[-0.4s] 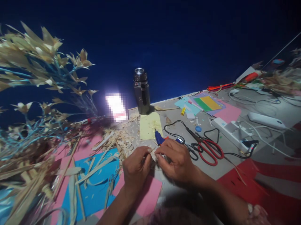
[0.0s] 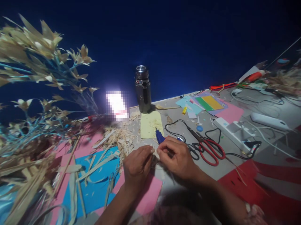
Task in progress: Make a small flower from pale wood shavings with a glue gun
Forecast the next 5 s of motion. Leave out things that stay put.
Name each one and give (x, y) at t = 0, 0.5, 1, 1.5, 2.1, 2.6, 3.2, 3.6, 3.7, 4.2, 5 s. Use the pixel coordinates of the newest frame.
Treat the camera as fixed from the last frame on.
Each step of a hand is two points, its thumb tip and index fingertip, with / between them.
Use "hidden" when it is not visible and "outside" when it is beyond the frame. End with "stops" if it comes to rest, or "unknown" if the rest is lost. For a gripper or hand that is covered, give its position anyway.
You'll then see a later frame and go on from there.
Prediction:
pale wood-shaving flower: (155, 153) (155, 151) (155, 153) (154, 153) (154, 153) (155, 152) (154, 157) (155, 159) (155, 158) (151, 154) (145, 151)
left hand: (151, 153)/(155, 153) (150, 151)/(154, 149) (152, 150)/(156, 156) (151, 151)/(156, 150) (150, 153)/(157, 151) (148, 153)/(154, 150) (150, 154)/(158, 152) (154, 157)/(159, 156) (151, 155)/(157, 154) (151, 148)/(152, 152) (151, 156)/(151, 160)
right hand: (162, 150)/(160, 155) (160, 149)/(159, 154) (160, 147)/(160, 150) (160, 151)/(157, 152) (161, 151)/(160, 159) (160, 150)/(162, 153) (160, 152)/(157, 154) (159, 154)/(159, 157) (160, 151)/(160, 153) (158, 151)/(160, 156) (149, 154)/(150, 155)

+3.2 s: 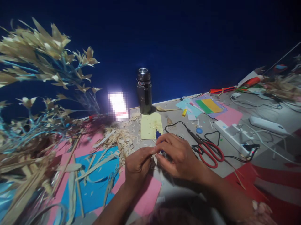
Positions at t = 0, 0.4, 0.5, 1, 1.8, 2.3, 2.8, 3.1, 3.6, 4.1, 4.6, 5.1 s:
pale wood-shaving flower: (155, 157) (155, 159) (155, 158) (151, 155) (146, 151) (145, 163) (148, 162) (148, 157) (149, 155) (150, 155) (151, 152) (152, 152)
left hand: (150, 154)/(158, 153) (154, 157)/(160, 156) (151, 155)/(157, 154) (151, 148)/(152, 152) (152, 156)/(151, 161) (152, 169)/(146, 169) (153, 166)/(148, 167) (153, 158)/(150, 164) (149, 154)/(146, 160) (152, 155)/(147, 159) (153, 156)/(150, 159) (153, 153)/(152, 158)
right hand: (160, 153)/(157, 154) (159, 154)/(159, 157) (160, 152)/(160, 153) (159, 152)/(160, 156) (149, 154)/(150, 155) (149, 162)/(149, 165) (151, 161)/(149, 162) (152, 154)/(152, 157) (149, 152)/(150, 155) (149, 154)/(152, 156) (151, 152)/(153, 152) (152, 149)/(154, 150)

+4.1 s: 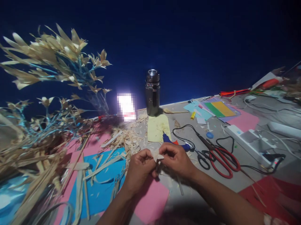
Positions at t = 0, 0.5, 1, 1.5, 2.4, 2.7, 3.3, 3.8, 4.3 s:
pale wood-shaving flower: (159, 158) (159, 156) (160, 155) (159, 155) (154, 152) (154, 150) (156, 154) (155, 153) (158, 154)
left hand: (160, 159)/(155, 162) (161, 160)/(158, 163) (162, 157)/(160, 162) (155, 152)/(154, 156) (158, 152)/(155, 158) unknown
right hand: (158, 158)/(160, 159) (159, 155)/(162, 156) (160, 152)/(163, 154) (159, 153)/(161, 153) (160, 156)/(155, 158) (158, 154)/(158, 156) (155, 156)/(161, 157) (158, 153)/(160, 152) (163, 152)/(161, 152)

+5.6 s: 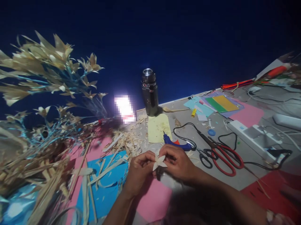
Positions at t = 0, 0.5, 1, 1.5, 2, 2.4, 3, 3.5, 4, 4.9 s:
pale wood-shaving flower: (159, 162) (157, 159) (154, 158) (153, 161) (153, 156) (156, 158) (154, 157) (157, 160) (154, 157) (156, 158)
left hand: (161, 163)/(157, 166) (157, 162)/(155, 163) (156, 158)/(156, 161) (158, 160)/(154, 163) (156, 157)/(154, 161) (154, 156)/(152, 162) (157, 158)/(154, 161) (158, 162)/(156, 164) (157, 160)/(154, 160) (158, 159)/(156, 160)
right hand: (163, 161)/(160, 163) (165, 158)/(161, 154) (162, 156)/(160, 157) (162, 158)/(158, 160) (162, 157)/(159, 161) (159, 157)/(159, 159) (159, 160)/(158, 160) (158, 161)/(159, 163) (159, 160)/(159, 163) (159, 160)/(160, 160)

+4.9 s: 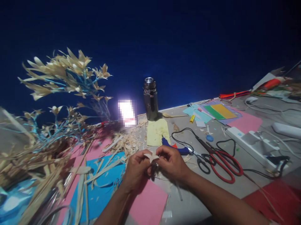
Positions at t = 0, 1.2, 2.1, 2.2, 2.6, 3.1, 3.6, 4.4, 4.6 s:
pale wood-shaving flower: (152, 157) (156, 159) (155, 159) (155, 159) (155, 158) (145, 157) (153, 156) (134, 158) (129, 159)
left hand: (154, 158)/(152, 160) (156, 161)/(154, 161) (155, 161)/(152, 159) (154, 161)/(151, 159) (153, 158)/(152, 160) (149, 154)/(147, 158) (152, 154)/(151, 159) (136, 153)/(137, 161) (129, 155)/(133, 163)
right hand: (155, 159)/(156, 159) (158, 152)/(160, 158) (158, 153)/(160, 159) (157, 153)/(160, 159) (158, 153)/(159, 158) (159, 149)/(160, 155) (155, 149)/(157, 154) (156, 145)/(159, 150) (156, 136)/(160, 140)

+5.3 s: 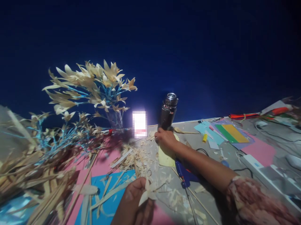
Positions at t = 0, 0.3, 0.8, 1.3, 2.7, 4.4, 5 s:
pale wood-shaving flower: (148, 192) (147, 189) (148, 181) (172, 201) (159, 199) (162, 170) (162, 171)
blue glue gun: (183, 173) (183, 173) (183, 173) (183, 173) (183, 173) (197, 175) (190, 178)
small thin wood sliver: hidden (153, 137) (167, 150) (174, 186) (176, 184) hidden hidden
left hand: (145, 192)/(147, 193) (147, 191)/(146, 187) (156, 187)/(152, 181) (172, 203)/(170, 209) (169, 207)/(162, 192) (165, 169)/(160, 168) (166, 171)/(160, 168)
right hand: (158, 138)/(157, 139) (156, 141)/(155, 141) (162, 152)/(162, 152) (179, 195)/(172, 194) (179, 184)/(179, 194) (199, 180)/(198, 180) (193, 185)/(195, 188)

